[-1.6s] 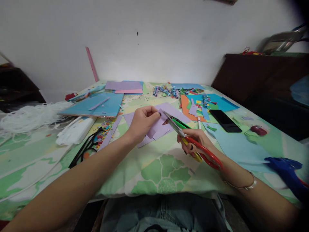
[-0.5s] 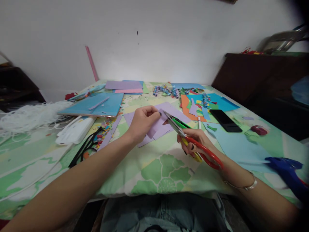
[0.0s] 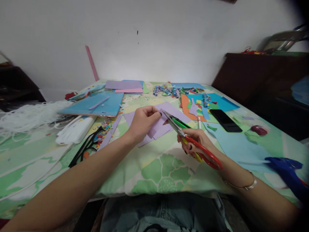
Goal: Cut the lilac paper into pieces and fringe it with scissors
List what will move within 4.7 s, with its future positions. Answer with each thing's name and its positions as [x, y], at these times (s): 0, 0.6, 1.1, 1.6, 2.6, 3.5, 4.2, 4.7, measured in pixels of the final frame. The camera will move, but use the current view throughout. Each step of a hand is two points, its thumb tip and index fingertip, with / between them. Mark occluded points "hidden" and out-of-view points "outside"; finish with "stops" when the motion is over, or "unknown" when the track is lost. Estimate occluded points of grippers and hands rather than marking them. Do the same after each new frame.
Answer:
right hand: [185, 150]/[182, 143] [181, 147]/[181, 142] [191, 149]/[182, 143] [186, 149]/[182, 143] [190, 149]/[181, 143] [183, 148]/[182, 142] [187, 149]/[181, 143] [182, 148]/[182, 143]

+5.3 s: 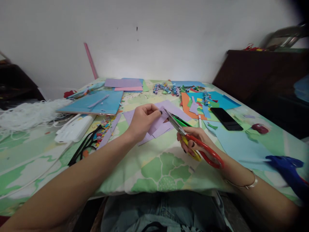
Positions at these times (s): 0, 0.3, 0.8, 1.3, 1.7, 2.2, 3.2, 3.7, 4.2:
right hand: [189, 146]/[181, 141] [186, 147]/[182, 141] [183, 148]/[182, 142] [189, 147]/[181, 142] [182, 148]/[182, 142] [184, 145]/[183, 140] [186, 149]/[179, 139] [190, 151]/[181, 143] [185, 150]/[181, 143]

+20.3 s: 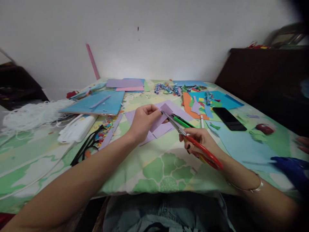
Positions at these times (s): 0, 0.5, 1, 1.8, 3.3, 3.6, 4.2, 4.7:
right hand: [181, 148]/[183, 142] [187, 149]/[183, 142] [185, 147]/[182, 142] [186, 149]/[184, 143] [187, 149]/[183, 143] [188, 148]/[183, 143] [182, 146]/[183, 143] [186, 149]/[182, 143]

